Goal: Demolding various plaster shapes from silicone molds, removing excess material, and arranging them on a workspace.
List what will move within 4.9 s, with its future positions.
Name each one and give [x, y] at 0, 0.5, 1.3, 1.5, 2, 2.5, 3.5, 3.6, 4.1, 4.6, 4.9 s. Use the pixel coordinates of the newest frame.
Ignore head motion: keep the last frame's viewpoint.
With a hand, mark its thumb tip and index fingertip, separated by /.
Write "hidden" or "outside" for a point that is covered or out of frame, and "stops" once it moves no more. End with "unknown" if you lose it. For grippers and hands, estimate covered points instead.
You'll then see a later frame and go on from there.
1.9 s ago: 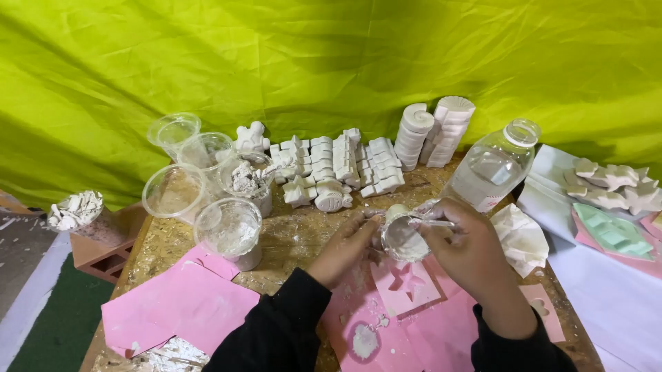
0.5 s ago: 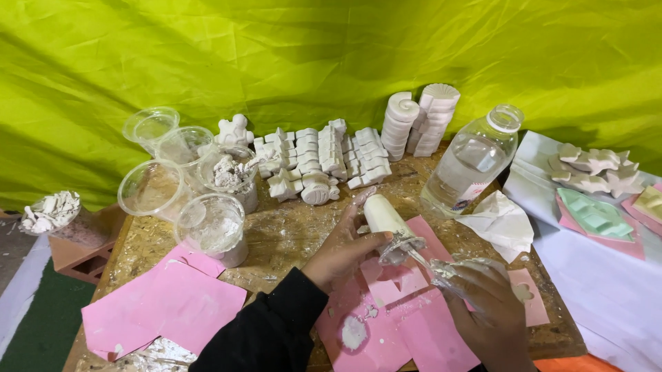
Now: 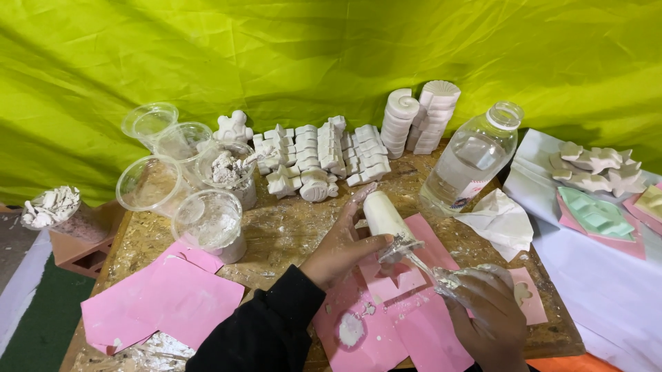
right hand: [444, 291]/[445, 286] [447, 297]/[441, 298] [441, 293]/[435, 297] [431, 288]/[430, 295] [444, 295]/[439, 295] [437, 284]/[430, 286] [438, 292]/[431, 290] [441, 296]/[435, 292] [464, 310]/[458, 313] [458, 304]/[450, 305] [452, 300]/[449, 301]

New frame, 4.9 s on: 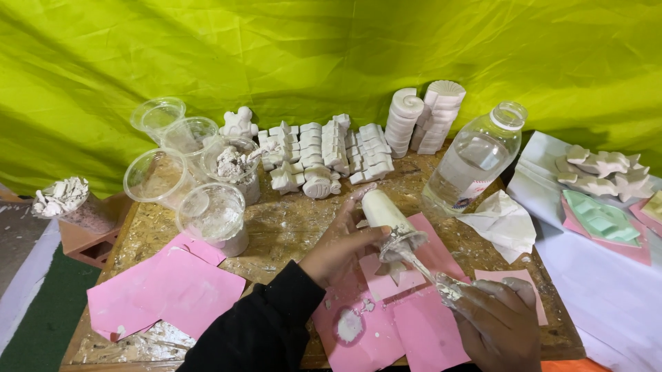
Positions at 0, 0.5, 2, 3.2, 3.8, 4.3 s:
small plastic plaster mixing cup: [390, 221] [387, 221] [459, 233] [468, 237] stops
plaster-coated spoon: [421, 268] [411, 250] [492, 231] [495, 242] stops
left hand: [384, 232]/[372, 191] [374, 217]/[364, 200] [373, 242]/[366, 250] [373, 247]/[363, 252] [372, 254]/[363, 246] [366, 255]/[363, 243]
right hand: [456, 300]/[453, 302] [445, 284]/[446, 276] [492, 238]/[506, 227] [426, 280]/[438, 255] stops

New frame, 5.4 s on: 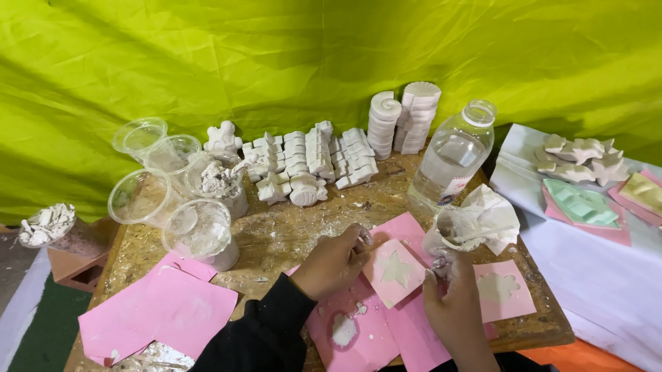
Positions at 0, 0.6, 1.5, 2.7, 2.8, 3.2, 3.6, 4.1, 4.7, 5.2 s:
small plastic plaster mixing cup: [451, 231] [451, 231] [451, 231] [327, 195] [312, 204] [311, 211] stops
plaster-coated spoon: [476, 235] [476, 235] [476, 235] [349, 185] [330, 194] [328, 205] [330, 199] stops
clean pink square sheet: [416, 331] [416, 331] [416, 331] [416, 331] [416, 331] [416, 331] [416, 331] [430, 322] [446, 343] [512, 296]
left hand: [366, 257]/[364, 248] [372, 250]/[368, 245] [376, 247]/[374, 247] [374, 262]/[380, 254] [372, 262]/[380, 255] [369, 266]/[378, 267] [376, 253]/[383, 241] [372, 254]/[363, 261] [374, 251]/[379, 227] [377, 244]/[372, 215]
right hand: [429, 274]/[434, 257] [435, 275]/[440, 263] [443, 268]/[466, 269] [314, 218]/[367, 141] [296, 221]/[348, 153] [305, 231]/[352, 155] [442, 238]/[437, 231] outside/[414, 328] outside/[445, 351] [543, 295]/[584, 302]

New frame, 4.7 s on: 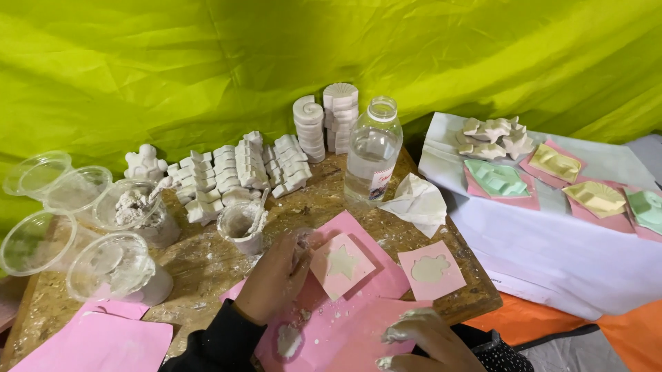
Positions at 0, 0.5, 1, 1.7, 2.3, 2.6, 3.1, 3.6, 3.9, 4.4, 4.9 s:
clean pink square sheet: [381, 335] [441, 276] [431, 268] stops
yellow scallop shell mold: [595, 197] [595, 197] [595, 197] [595, 197] [595, 197] [595, 197] [594, 199] [593, 201] [594, 205] [597, 220] [545, 218]
pink sheet with plaster stain: [600, 214] [600, 214] [600, 214] [600, 214] [600, 214] [600, 214] [596, 210] [595, 214] [594, 219] [595, 231] [549, 242]
left hand: [309, 256]/[313, 231] [308, 249]/[303, 220] [311, 249]/[303, 219] [309, 252]/[305, 220] [306, 252]/[291, 263] [301, 255]/[294, 256] [302, 253]/[289, 267] [301, 251]/[288, 265] [302, 252]/[287, 264] [302, 256]/[295, 258] [347, 272]/[353, 255]
right hand: [392, 362]/[384, 342] [469, 270]/[503, 270] [455, 268]/[467, 256] [452, 266]/[457, 255] [578, 247]/[575, 248] [615, 224]/[593, 227] [599, 227]/[603, 228] [608, 217]/[597, 227] [601, 223]/[608, 230] [604, 235]/[615, 235] [561, 246]/[567, 238]

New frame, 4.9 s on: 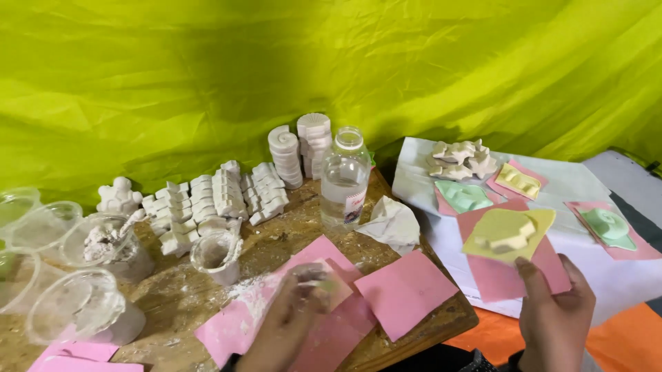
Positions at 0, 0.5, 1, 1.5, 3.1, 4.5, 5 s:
yellow scallop shell mold: [508, 234] [318, 328] [232, 371] [218, 355] [199, 333] stops
pink sheet with plaster stain: [513, 256] [273, 342] [294, 321] [307, 309] outside hidden hidden
green spiral shell mold: [607, 227] hidden hidden hidden hidden [596, 227] [604, 257]
pink backing sheet: [619, 239] hidden hidden hidden hidden [607, 238] [617, 270]
left hand: [322, 292]/[329, 275] [226, 327]/[280, 314] [159, 370]/[251, 336] [185, 337]/[235, 327] outside unknown
right hand: [523, 259]/[528, 251] outside [324, 343]/[341, 327] [341, 317]/[353, 290] outside/[278, 332] [615, 249]/[608, 253] [615, 280]/[618, 289]

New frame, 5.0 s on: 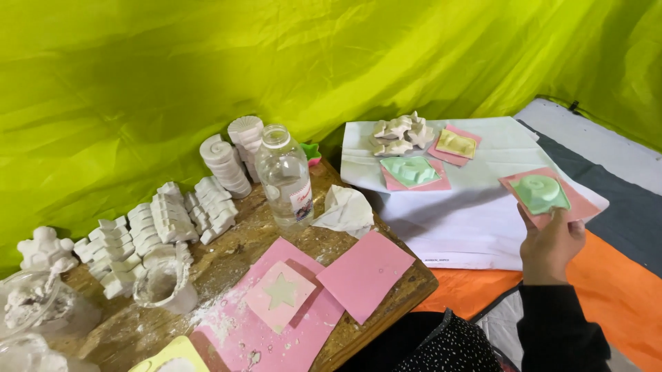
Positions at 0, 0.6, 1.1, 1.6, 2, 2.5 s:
green spiral shell mold: [540, 193] [319, 287] outside outside outside outside
pink backing sheet: [551, 203] [330, 266] outside [275, 325] [273, 353] [344, 277]
right hand: [552, 212]/[556, 219] [354, 298]/[353, 280] outside [303, 335]/[306, 308] [304, 350]/[314, 305] [379, 300]/[380, 300]

